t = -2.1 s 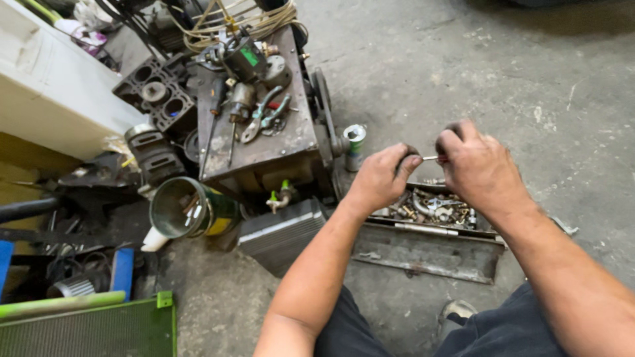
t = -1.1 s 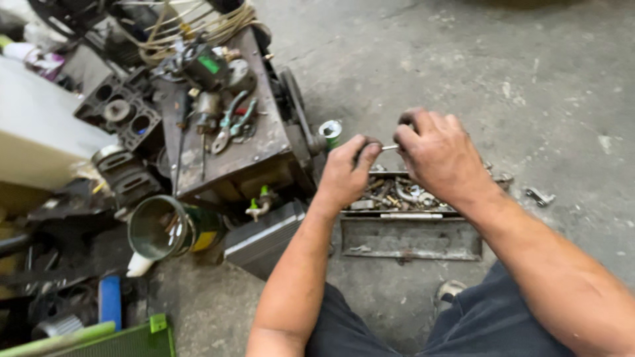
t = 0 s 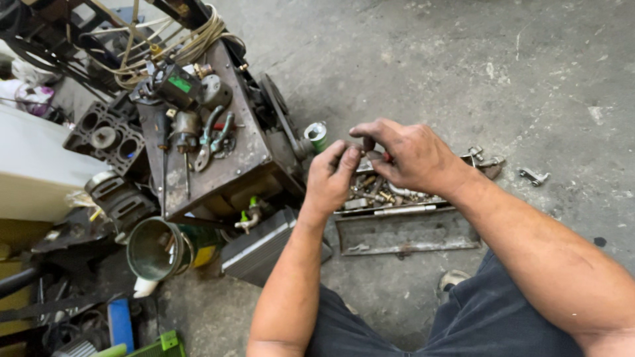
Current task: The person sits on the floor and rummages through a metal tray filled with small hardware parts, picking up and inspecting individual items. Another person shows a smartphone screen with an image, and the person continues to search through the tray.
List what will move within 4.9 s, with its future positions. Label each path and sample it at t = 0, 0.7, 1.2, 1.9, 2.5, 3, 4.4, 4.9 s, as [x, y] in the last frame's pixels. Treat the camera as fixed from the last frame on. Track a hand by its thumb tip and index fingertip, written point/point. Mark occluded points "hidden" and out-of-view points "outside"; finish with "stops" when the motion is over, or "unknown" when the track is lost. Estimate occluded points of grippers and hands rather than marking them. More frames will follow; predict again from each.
small red-handled metal tool: [383, 156] [378, 138] [359, 149] [414, 113] [434, 93] [443, 87] [444, 94] [444, 88]
left hand: [356, 150]/[361, 154] [340, 147]/[355, 152] [353, 154]/[360, 153] [352, 188]/[344, 183] [435, 188]/[435, 184] [437, 175]/[440, 172] [434, 172]/[427, 181] [394, 178]/[386, 172]
right hand: [371, 160]/[356, 128] [379, 146]/[362, 109] [364, 161]/[345, 125] [408, 119]/[406, 104] [427, 100]/[429, 93] [441, 92]/[439, 79] [436, 97]/[435, 88] [435, 93]/[432, 82]

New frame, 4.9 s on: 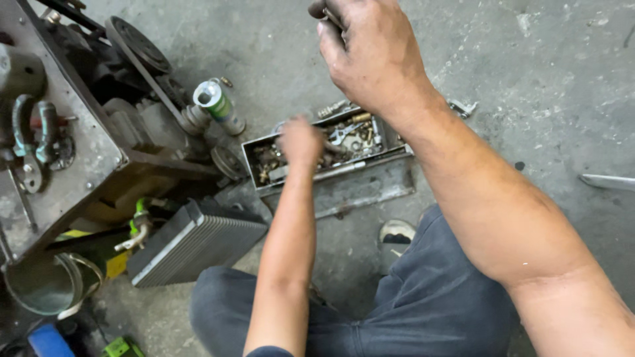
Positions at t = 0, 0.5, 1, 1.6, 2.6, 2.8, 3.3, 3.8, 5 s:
small red-handled metal tool: [334, 20] [331, 28] [319, 32] [318, 30] [353, 33] [345, 38] [350, 29] [315, 32] [309, 43]
left hand: [319, 129]/[310, 123] [345, 151]/[340, 147] [343, 138]/[341, 137] [358, 139]/[351, 127] [350, 127]/[351, 123] [349, 128]/[352, 126] [353, 125]/[350, 125] [358, 129]/[359, 136] [361, 123]/[360, 124]
right hand: [324, 29]/[318, 12] [318, 34]/[313, 18] [308, 36]/[306, 23] [310, 35]/[308, 23] [339, 36]/[338, 22] [333, 40]/[332, 27] [337, 33]/[335, 21] [305, 36]/[306, 25] [298, 48]/[299, 37]

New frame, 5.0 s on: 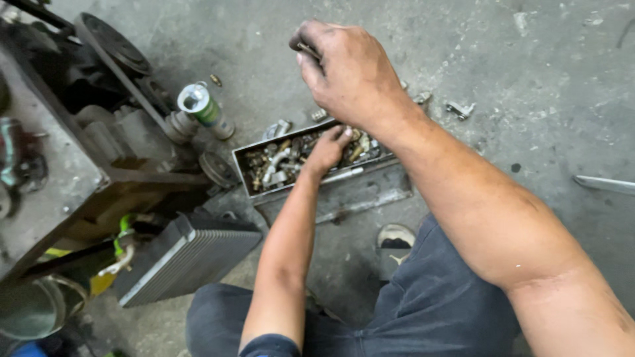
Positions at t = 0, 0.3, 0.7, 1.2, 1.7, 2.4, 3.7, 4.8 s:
small red-handled metal tool: [310, 52] [305, 50] [310, 45] [316, 51] [312, 41] [330, 41] [336, 36] [337, 43]
left hand: [358, 126]/[356, 126] [358, 127]/[355, 127] [341, 113]/[347, 115] [372, 125]/[370, 120] [365, 134]/[363, 120] [362, 134]/[360, 126] [361, 137]/[358, 124] [366, 118]/[368, 120]
right hand: [298, 56]/[298, 44] [296, 54]/[296, 43] [297, 52]/[295, 40] [302, 55]/[299, 41] [298, 47]/[295, 33] [318, 50]/[314, 35] [321, 45]/[321, 30] [320, 51]/[320, 38]

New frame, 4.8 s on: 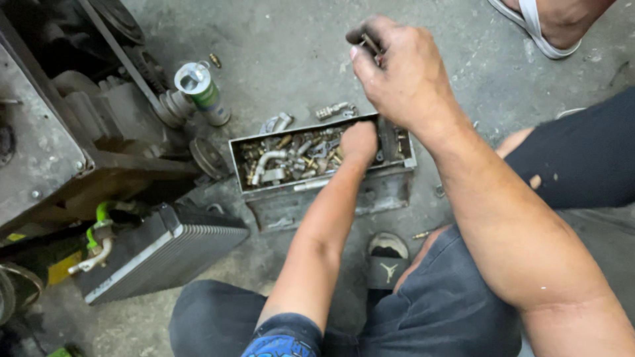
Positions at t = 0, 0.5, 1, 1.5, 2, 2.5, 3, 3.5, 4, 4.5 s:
small red-handled metal tool: [372, 46] [344, 43] [345, 42] [351, 50] [277, 87] [281, 166] [294, 158] [272, 180] [260, 172] [248, 170]
left hand: [372, 124]/[373, 125] [362, 161]/[371, 144] [318, 150]/[332, 135] [343, 142]/[341, 141] [312, 120]/[306, 98] [279, 176]/[265, 175] [297, 166]/[279, 164] [276, 189]/[257, 186] [263, 181]/[242, 179] [253, 178]/[232, 177]
right hand: [354, 51]/[354, 37] [329, 48]/[329, 34] [333, 49]/[331, 32] [337, 58]/[335, 42] [265, 81]/[264, 76] [369, 152]/[371, 148] [369, 155]/[367, 155] [376, 130]/[379, 129] [365, 154]/[376, 146] [365, 157]/[377, 147]

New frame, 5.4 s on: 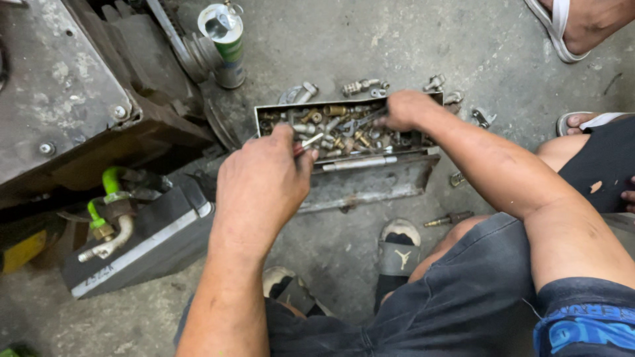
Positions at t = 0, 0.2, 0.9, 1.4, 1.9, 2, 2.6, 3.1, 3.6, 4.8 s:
small red-handled metal tool: [309, 142] [310, 144] [321, 137] [312, 139] [312, 140] [313, 140] [309, 141] [309, 140] [317, 146] [311, 155]
left hand: [314, 153]/[287, 148] [316, 154]/[290, 149] [323, 149]/[298, 144] [318, 152]/[292, 145] [319, 152]/[294, 145] [319, 152]/[294, 146] [315, 154]/[290, 147] [316, 154]/[291, 147] [322, 159]/[297, 151] [317, 169]/[291, 162]
right hand: [376, 129]/[395, 119] [363, 145]/[379, 132] [387, 129]/[392, 137] [381, 126]/[394, 131] [394, 127]/[401, 120] [388, 133]/[392, 125] [380, 139]/[373, 130] [380, 140]/[374, 126] [391, 141]/[398, 130] [396, 139]/[393, 132]

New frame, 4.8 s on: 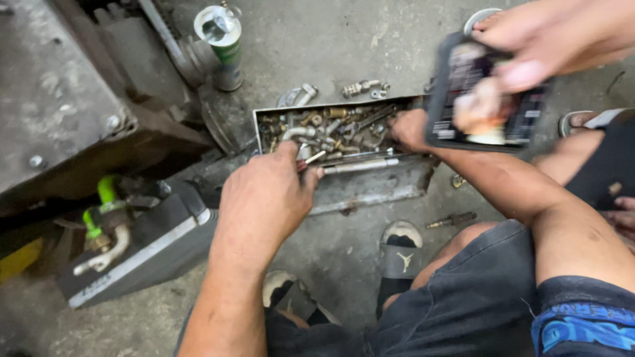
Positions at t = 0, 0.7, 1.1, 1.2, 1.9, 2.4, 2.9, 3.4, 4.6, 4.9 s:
small red-handled metal tool: [312, 159] [306, 159] [308, 155] [308, 155] [304, 148] [320, 143] [319, 144] [319, 147] [314, 149] [315, 150]
left hand: [318, 173]/[291, 166] [313, 172]/[289, 166] [315, 168]/[291, 160] [315, 168]/[292, 160] [316, 161]/[290, 157] [332, 159]/[306, 149] [329, 159]/[303, 150] [331, 165]/[302, 153] stops
right hand: [397, 140]/[394, 132] [391, 97]/[359, 139] [353, 117]/[337, 114] [358, 116]/[348, 107] [396, 119]/[402, 111] [423, 126]/[421, 108] [428, 117]/[422, 110] [428, 122]/[422, 106] [427, 115]/[435, 98] [426, 116]/[434, 99]

